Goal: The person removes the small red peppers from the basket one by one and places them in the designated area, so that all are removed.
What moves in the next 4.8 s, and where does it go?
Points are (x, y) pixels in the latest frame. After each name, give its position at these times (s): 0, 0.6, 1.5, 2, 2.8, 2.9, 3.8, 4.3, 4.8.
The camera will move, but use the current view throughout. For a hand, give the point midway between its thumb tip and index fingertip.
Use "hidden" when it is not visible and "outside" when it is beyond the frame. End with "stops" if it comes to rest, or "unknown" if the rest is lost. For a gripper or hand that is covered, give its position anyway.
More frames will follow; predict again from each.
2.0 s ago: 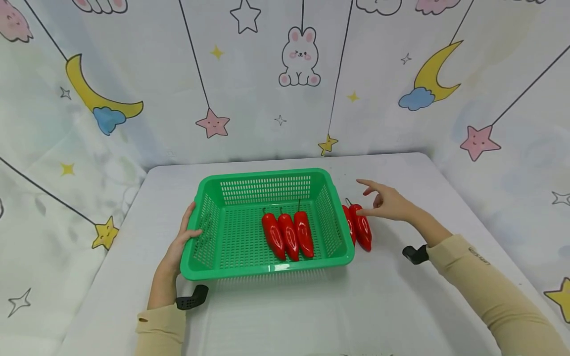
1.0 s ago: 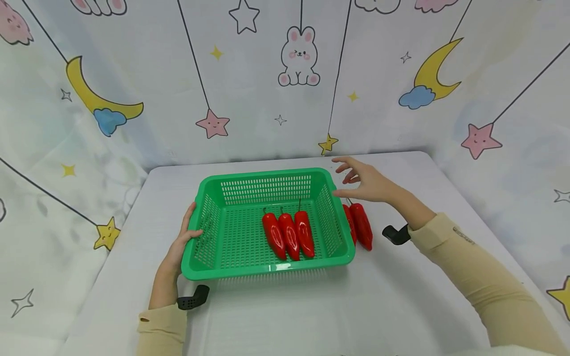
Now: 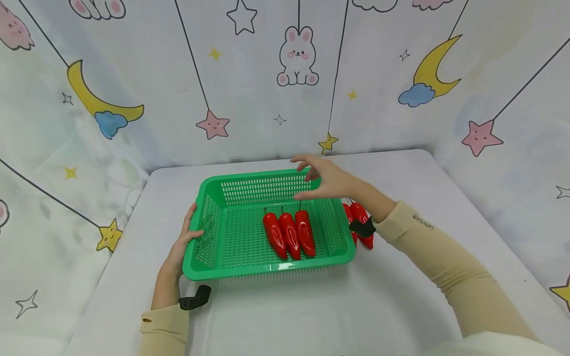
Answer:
right hand: (294, 178) (280, 184) (264, 216) (264, 226) (258, 235) (257, 237) (255, 242) (256, 241) (252, 231)

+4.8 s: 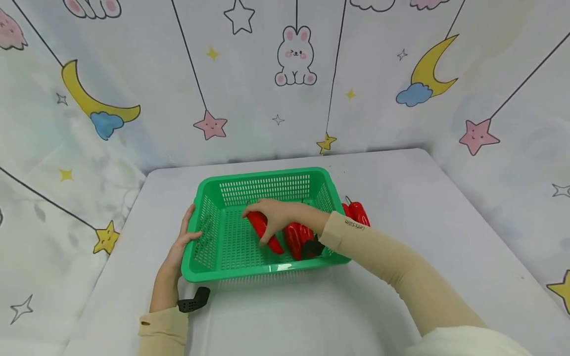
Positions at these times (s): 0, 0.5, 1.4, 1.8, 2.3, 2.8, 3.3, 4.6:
small red pepper: (264, 232) (274, 211) (299, 197) (309, 194) (321, 193) (337, 191) (351, 191) (379, 192)
right hand: (251, 232) (262, 211) (289, 192) (298, 190) (312, 187) (328, 185) (343, 185) (371, 184)

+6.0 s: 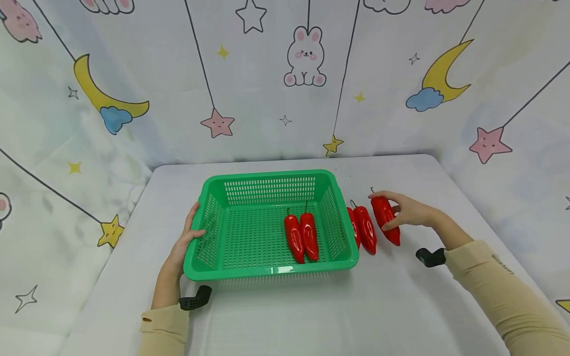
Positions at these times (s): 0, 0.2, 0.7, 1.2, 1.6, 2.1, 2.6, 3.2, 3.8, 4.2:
small red pepper: (386, 220) (386, 222) (385, 228) stops
right hand: (379, 214) (379, 216) (379, 222) (376, 225) (376, 225) (375, 226) (376, 224) (382, 217) (382, 205) (378, 193)

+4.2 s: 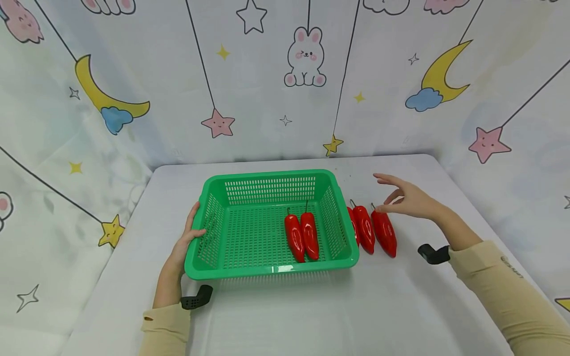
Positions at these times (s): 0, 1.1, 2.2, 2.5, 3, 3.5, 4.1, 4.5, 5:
right hand: (378, 192) (350, 178) (315, 185) (304, 188) (289, 199) (282, 212) (279, 221) (281, 229) (280, 237)

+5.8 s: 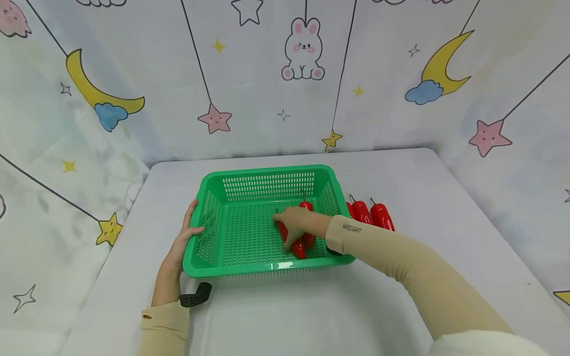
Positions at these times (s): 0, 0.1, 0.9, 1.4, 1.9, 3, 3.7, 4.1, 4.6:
small red pepper: (289, 238) (290, 238) (286, 224) (288, 215) (293, 211) (318, 203) (332, 202) (344, 202) (357, 201)
right hand: (279, 236) (279, 236) (275, 222) (275, 214) (281, 209) (305, 197) (320, 195) (332, 195) (346, 193)

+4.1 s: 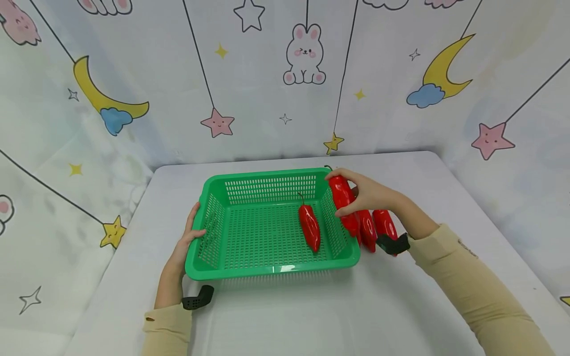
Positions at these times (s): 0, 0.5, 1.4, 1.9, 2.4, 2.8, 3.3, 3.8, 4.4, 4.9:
small red pepper: (345, 205) (357, 204) (387, 204) (402, 207) (409, 211) (409, 217) (410, 222) (410, 230) (407, 232) (405, 232)
right hand: (333, 198) (346, 196) (377, 195) (392, 199) (399, 202) (401, 208) (402, 215) (401, 222) (398, 224) (396, 225)

